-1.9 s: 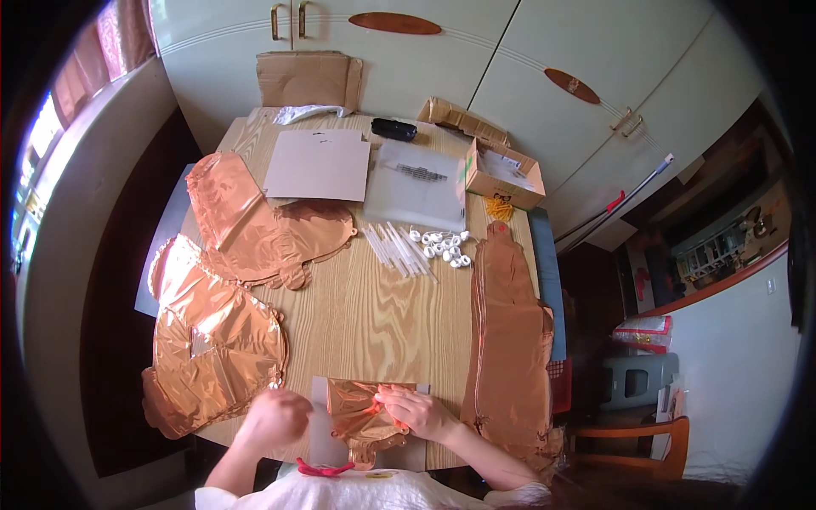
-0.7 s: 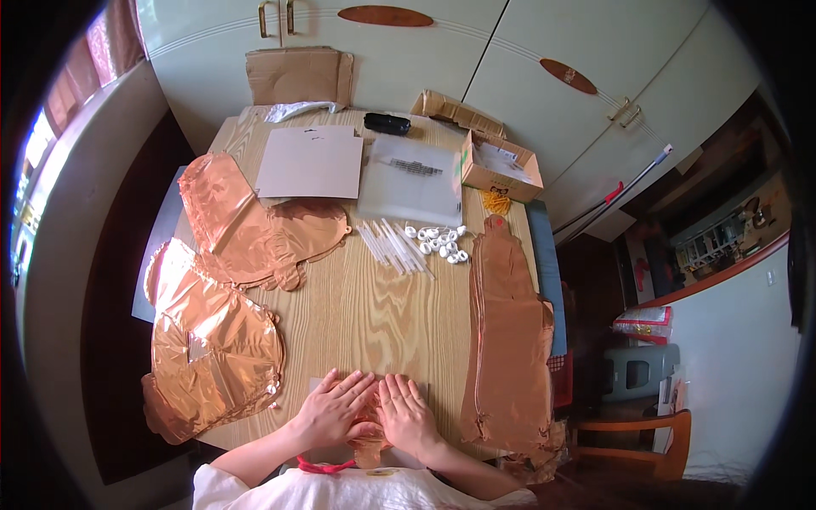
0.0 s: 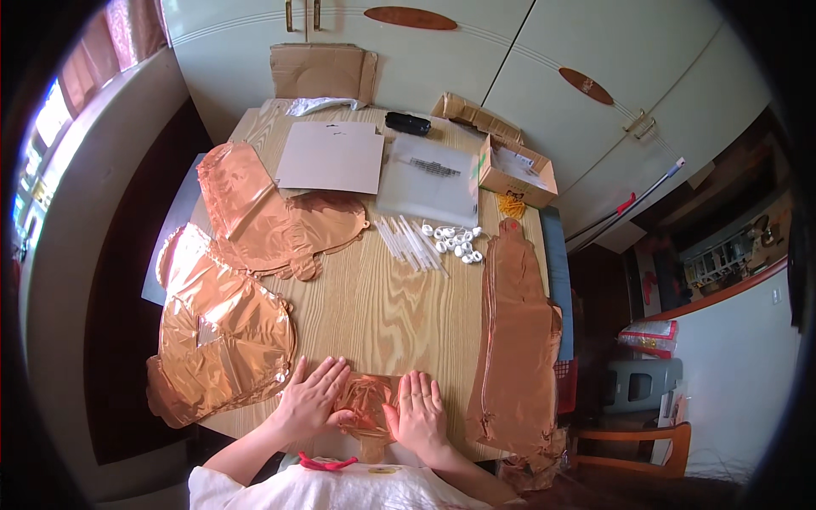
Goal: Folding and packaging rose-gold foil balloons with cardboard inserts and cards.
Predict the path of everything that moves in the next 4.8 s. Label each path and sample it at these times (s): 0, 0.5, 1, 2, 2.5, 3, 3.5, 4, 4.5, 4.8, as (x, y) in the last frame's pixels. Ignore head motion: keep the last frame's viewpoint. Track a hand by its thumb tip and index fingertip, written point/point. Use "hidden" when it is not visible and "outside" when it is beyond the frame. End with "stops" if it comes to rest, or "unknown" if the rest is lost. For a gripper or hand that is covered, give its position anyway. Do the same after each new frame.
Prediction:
left hand: (354, 415)/(344, 367) (348, 407)/(326, 353) (395, 396)/(413, 363) (392, 396)/(415, 376) stops
right hand: (384, 407)/(405, 377) (373, 414)/(409, 374) (375, 412)/(409, 371) (377, 427)/(384, 411) (373, 423)/(382, 419) (376, 422)/(378, 415) (381, 416)/(384, 416) (386, 410)/(386, 409) (373, 429)/(381, 435) (373, 438)/(376, 422)

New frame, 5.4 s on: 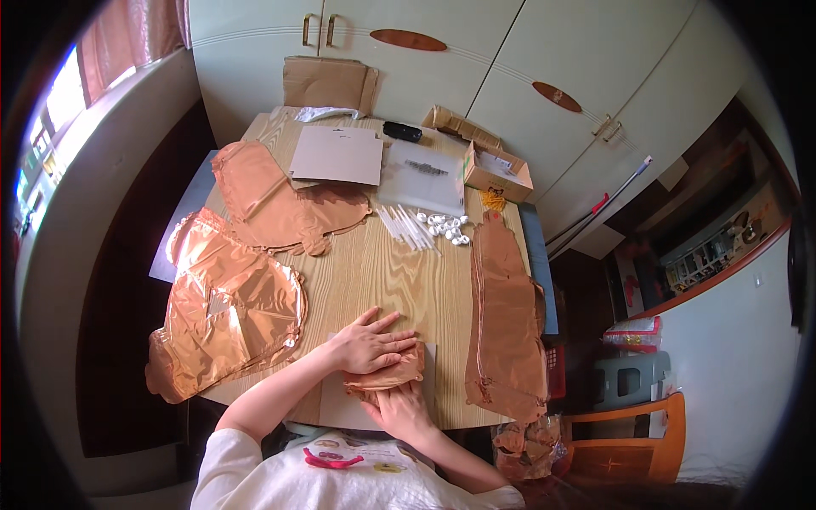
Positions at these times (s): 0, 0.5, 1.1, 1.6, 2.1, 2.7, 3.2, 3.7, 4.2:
right hand: (365, 403)/(370, 379) (353, 408)/(363, 373) (359, 402)/(375, 370) (386, 430)/(381, 420) (382, 428)/(380, 420) (411, 367)/(405, 344) (405, 375)/(404, 346) (403, 375)/(400, 352) (397, 380)/(401, 351)

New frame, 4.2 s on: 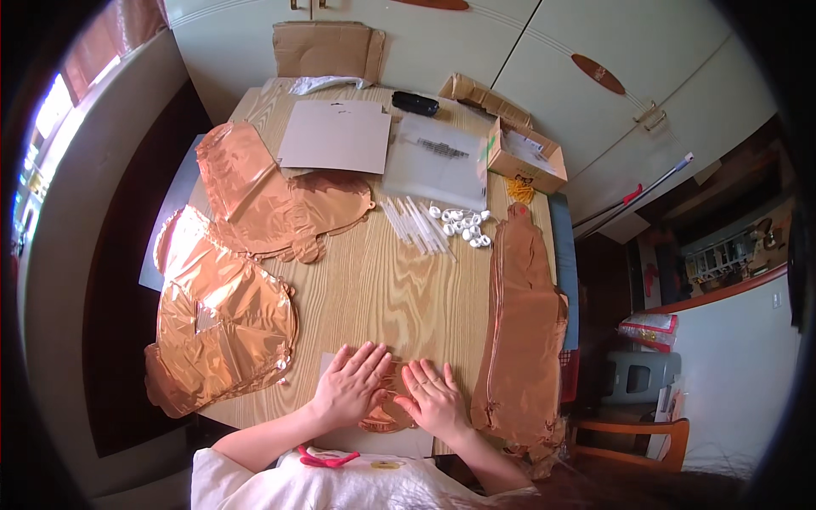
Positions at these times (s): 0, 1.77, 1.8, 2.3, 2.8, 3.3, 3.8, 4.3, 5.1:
folded rose-gold foil balloon: (383, 397) (382, 390) (382, 390) (379, 399) (367, 405) (331, 411) (256, 371) (348, 404) (366, 376)
cardboard card with FALL print: (375, 409) (376, 411) (376, 411) (422, 502) (504, 405) (457, 379) (395, 400) (383, 386) (377, 391)
left hand: (383, 392)/(386, 354) (404, 393)/(429, 372) (404, 394)/(429, 371) (404, 398)/(425, 369) (369, 445)/(390, 405) (312, 432)/(322, 412) (227, 377)/(244, 370) (325, 403)/(345, 400) (344, 364)/(348, 359)
right hand: (399, 397)/(405, 367) (379, 446)/(377, 435) (380, 447)/(377, 437) outside (545, 423)/(545, 412) (496, 393)/(516, 372) (371, 437)/(365, 423) (408, 416)/(416, 400) (379, 391)/(399, 345)

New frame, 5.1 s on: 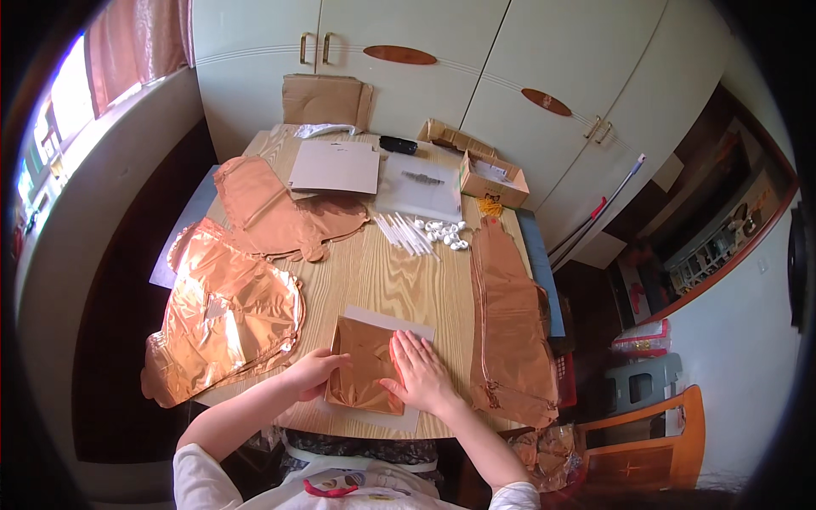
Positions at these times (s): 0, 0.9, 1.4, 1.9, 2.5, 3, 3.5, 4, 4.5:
folded rose-gold foil balloon: (367, 367) (373, 371) (368, 375) (370, 395) (370, 396) (374, 384) stops
cardboard card with FALL print: (380, 366) (380, 366) (380, 366) (374, 390) (375, 383) (373, 375) stops
left hand: (347, 353)/(350, 355) (360, 411)/(376, 348) (342, 414)/(355, 347) (347, 352)/(356, 347) (325, 400)/(321, 373) (363, 433)/(375, 400) (351, 414)/(358, 385) (361, 433)/(368, 400) (362, 440)/(372, 398)
right hand: (380, 381)/(397, 335) (379, 409)/(398, 336) (391, 419)/(392, 340) (413, 428)/(382, 354) (412, 429)/(380, 356) (393, 425)/(393, 360) (385, 429)/(388, 376) (410, 364)/(412, 338) (405, 372)/(385, 365)

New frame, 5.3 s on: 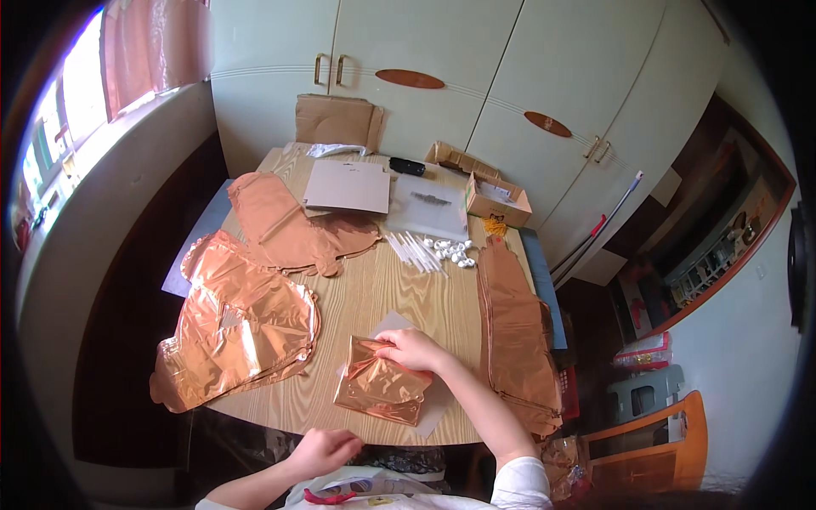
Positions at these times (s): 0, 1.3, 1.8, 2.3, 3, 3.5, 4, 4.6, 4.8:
folded rose-gold foil balloon: (384, 381) (387, 375) (391, 350) stops
left hand: (359, 444)/(363, 438) (382, 444)/(382, 410) (383, 443)/(382, 410) (382, 443)/(380, 411) (354, 384)/(357, 363) (358, 355)/(356, 321) (359, 350)/(361, 320) (360, 328)/(367, 300) (360, 331)/(366, 300)
right hand: (376, 351)/(376, 340) (426, 375)/(418, 363) (417, 308)/(431, 286) (377, 357)/(375, 342) (369, 352)/(371, 327) (367, 356)/(366, 332) (366, 356)/(367, 331) unknown

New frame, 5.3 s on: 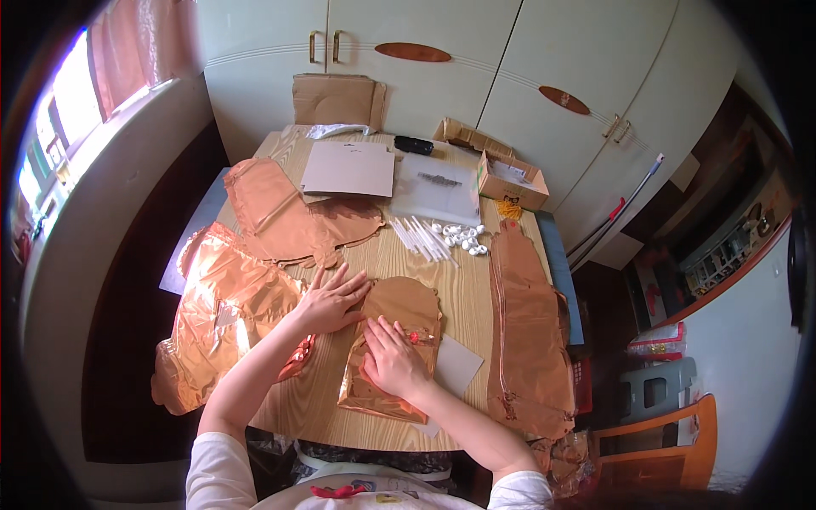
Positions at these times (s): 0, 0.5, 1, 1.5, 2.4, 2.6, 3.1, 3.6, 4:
left hand: (364, 318)/(367, 283) (369, 297)/(367, 257) (376, 396)/(373, 386) (396, 405)/(406, 380) (405, 416)/(423, 375) unknown
right hand: (368, 354)/(368, 327) (367, 353)/(368, 329) (367, 351)/(366, 325) (420, 325)/(414, 310) (445, 351)/(432, 339) (446, 350)/(432, 333) (435, 337)/(432, 324) (431, 333)/(440, 307) (430, 332)/(452, 286)

